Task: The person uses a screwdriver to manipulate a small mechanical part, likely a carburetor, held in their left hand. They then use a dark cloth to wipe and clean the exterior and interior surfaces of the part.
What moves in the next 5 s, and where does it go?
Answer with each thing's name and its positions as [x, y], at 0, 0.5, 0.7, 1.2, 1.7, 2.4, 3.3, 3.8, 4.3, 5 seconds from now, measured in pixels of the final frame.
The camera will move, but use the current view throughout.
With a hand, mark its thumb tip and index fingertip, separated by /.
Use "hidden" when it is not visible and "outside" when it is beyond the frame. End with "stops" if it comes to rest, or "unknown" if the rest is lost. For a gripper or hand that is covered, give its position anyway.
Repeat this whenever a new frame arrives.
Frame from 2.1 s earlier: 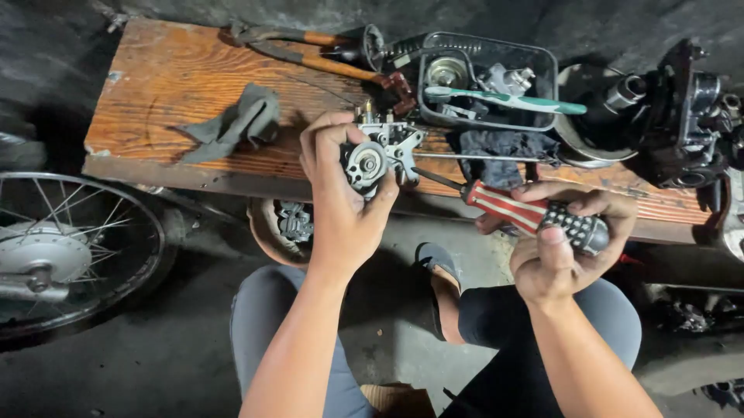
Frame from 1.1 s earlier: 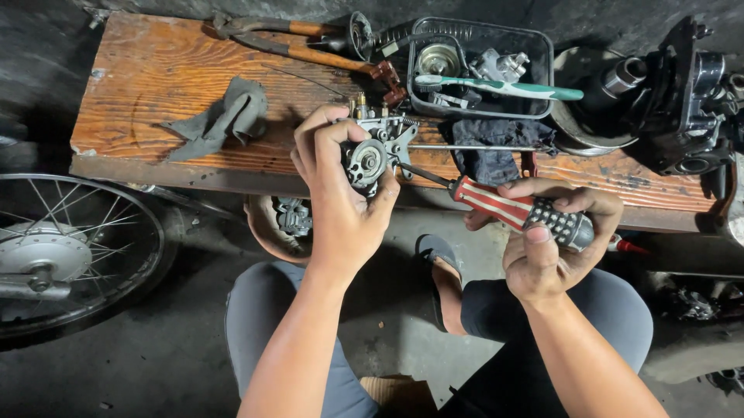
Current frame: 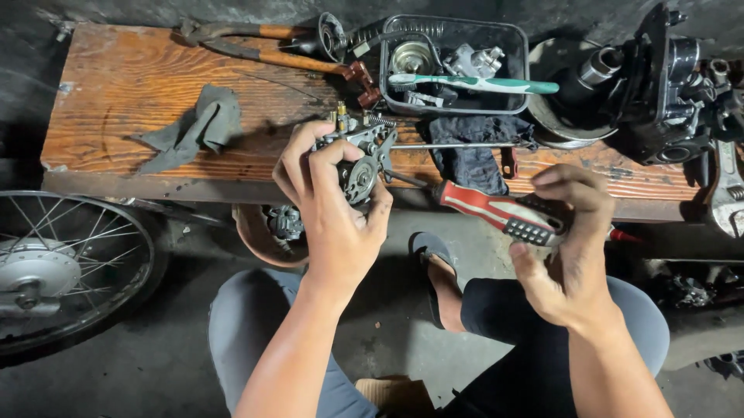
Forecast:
left hand: [381, 189]/[357, 153] [386, 188]/[362, 150] [387, 189]/[363, 152] [385, 186]/[358, 149] [383, 184]/[356, 150] [382, 183]/[357, 146] [386, 184]/[362, 145] [385, 188]/[364, 150] [381, 182]/[363, 167] [382, 179]/[367, 164]
right hand: [519, 241]/[552, 186] [529, 218]/[533, 219] [525, 237]/[553, 189] [514, 230]/[550, 175] [531, 212]/[532, 199] [522, 225]/[565, 170] [535, 216]/[533, 186] [527, 193]/[536, 172] [536, 194]/[531, 169] [521, 223]/[533, 184]

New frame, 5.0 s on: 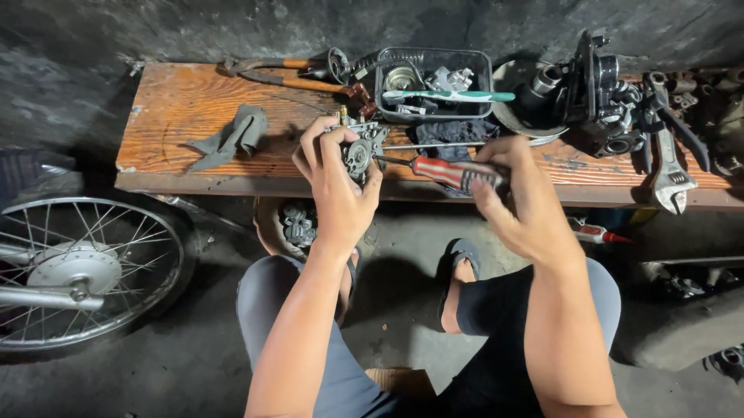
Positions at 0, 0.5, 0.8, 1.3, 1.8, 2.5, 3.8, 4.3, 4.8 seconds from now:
silver metal carburetor: [357, 149] [359, 148] [358, 147] [358, 149] [357, 149] [357, 150] [356, 150] [352, 152] [310, 137]
screwdriver with American flag handle: [442, 172] [443, 174] [445, 168] [445, 176] [443, 176] [440, 178] [437, 173] [439, 172] [455, 151]
left hand: [369, 162]/[355, 145] [370, 162]/[355, 145] [370, 162]/[356, 145] [370, 163]/[355, 147] [369, 163]/[355, 148] [370, 165]/[354, 148] [368, 164]/[351, 149] [369, 164]/[350, 149] [326, 156]/[295, 127]
right hand: [473, 186]/[480, 157] [476, 190]/[480, 159] [485, 172]/[483, 154] [487, 171]/[475, 176] [479, 180]/[475, 171] [473, 179]/[465, 167] [460, 182]/[466, 160] [466, 176]/[472, 160] [493, 144]/[494, 134]

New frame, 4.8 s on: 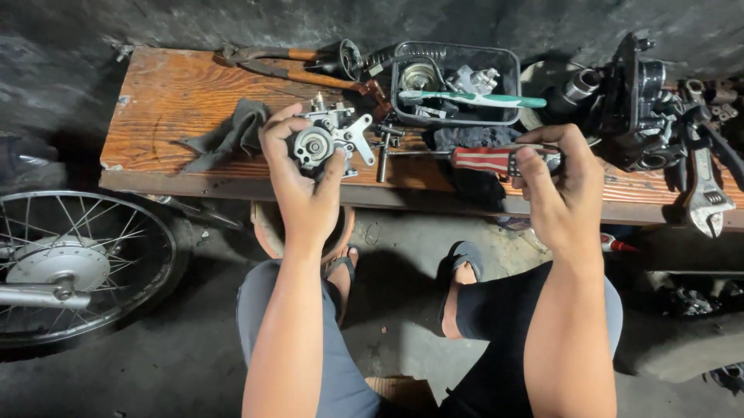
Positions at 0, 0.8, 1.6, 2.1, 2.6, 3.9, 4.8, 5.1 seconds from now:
silver metal carburetor: [325, 139] [309, 130] [304, 132] [303, 130] [303, 130] [312, 132] [334, 158] [342, 161]
left hand: [342, 160]/[310, 128] [330, 143]/[293, 111] [350, 157]/[266, 108] [400, 172]/[379, 133] [388, 175]/[387, 154] [346, 160]/[280, 118] [352, 199]/[348, 129] [374, 183]/[354, 127]
right hand: [525, 153]/[526, 142] [529, 146]/[521, 133] [518, 147]/[513, 134] [542, 150]/[529, 139] [541, 161]/[531, 144] [538, 147]/[531, 131] [532, 167]/[524, 150] [526, 170]/[519, 155]

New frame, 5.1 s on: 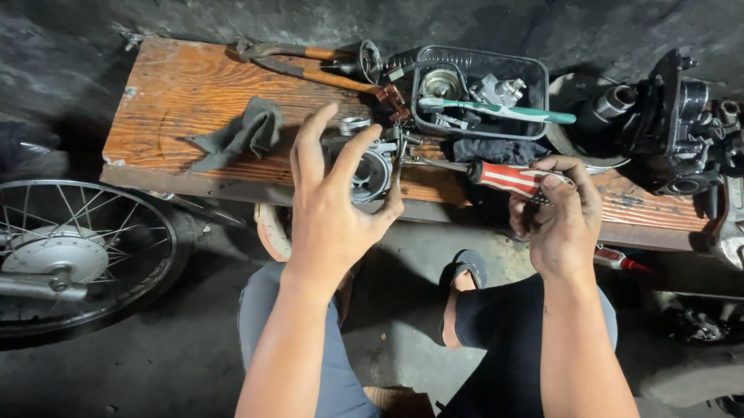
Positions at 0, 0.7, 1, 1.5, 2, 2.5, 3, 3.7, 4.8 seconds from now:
screwdriver with American flag handle: [505, 179] [490, 198] [486, 208] [471, 215] [468, 219] [466, 228] [466, 229] [466, 227] [471, 222]
left hand: [394, 190]/[378, 132] [379, 181]/[373, 132] [376, 180]/[369, 134] [380, 181]/[364, 133] stops
right hand: [553, 184]/[546, 168] [534, 205]/[538, 196] [528, 216]/[533, 208] [511, 233]/[519, 222] [502, 242]/[521, 232] [494, 259]/[526, 245] [496, 260]/[529, 248] [498, 259]/[529, 247] [507, 251]/[527, 236]

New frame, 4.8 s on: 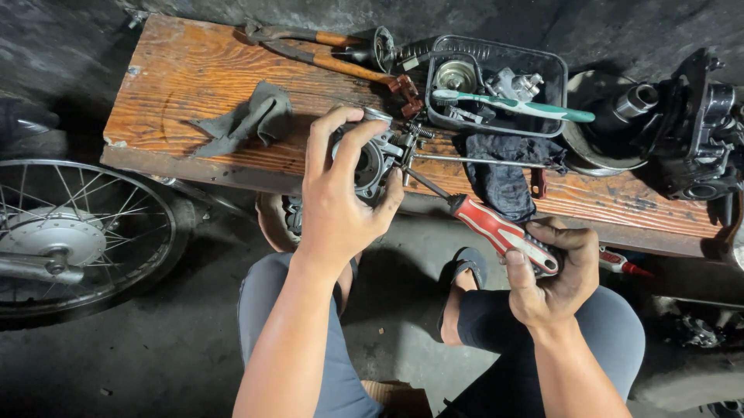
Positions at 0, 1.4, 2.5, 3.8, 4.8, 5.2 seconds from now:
screwdriver with American flag handle: [484, 222] [477, 223] [476, 221] [469, 229] [467, 227] [474, 223]
left hand: [396, 175]/[383, 128] [394, 182]/[385, 130] [395, 176]/[389, 122] [393, 179]/[395, 124] [392, 178]/[397, 135] [400, 177]/[398, 123]
right hand: [520, 254]/[543, 239] [507, 253]/[529, 237] [504, 256]/[527, 240] [480, 268]/[506, 237] [481, 249]/[481, 224] [480, 257]/[494, 222]

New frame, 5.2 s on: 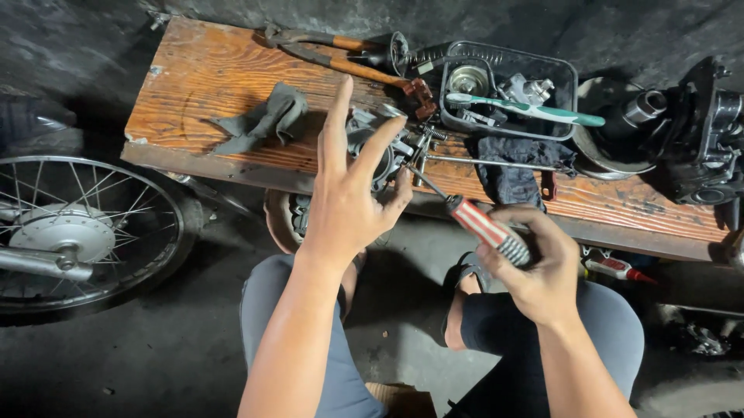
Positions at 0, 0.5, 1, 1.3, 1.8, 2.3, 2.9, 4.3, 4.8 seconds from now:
silver metal carburetor: [375, 151] [375, 147] [372, 144] [375, 144] [375, 142] [372, 141] [373, 142] [366, 137] [365, 136]
screwdriver with American flag handle: [475, 221] [478, 214] [486, 197] [485, 199] [481, 201] [476, 198] [485, 190] [483, 175] [485, 174]
left hand: [404, 174]/[404, 120] [402, 175]/[403, 127] [401, 167]/[396, 118] [402, 165]/[397, 116] [403, 166]/[398, 118] [402, 162]/[395, 116] [402, 163]/[395, 115] [395, 152]/[389, 109] [393, 151]/[390, 107]
right hand: [481, 254]/[495, 220] [506, 242]/[508, 212] [519, 233]/[539, 202] [533, 219]/[525, 203] [545, 209]/[510, 217] [527, 213]/[504, 210] [538, 215]/[540, 192] [544, 178]/[524, 165] [554, 178]/[545, 156]

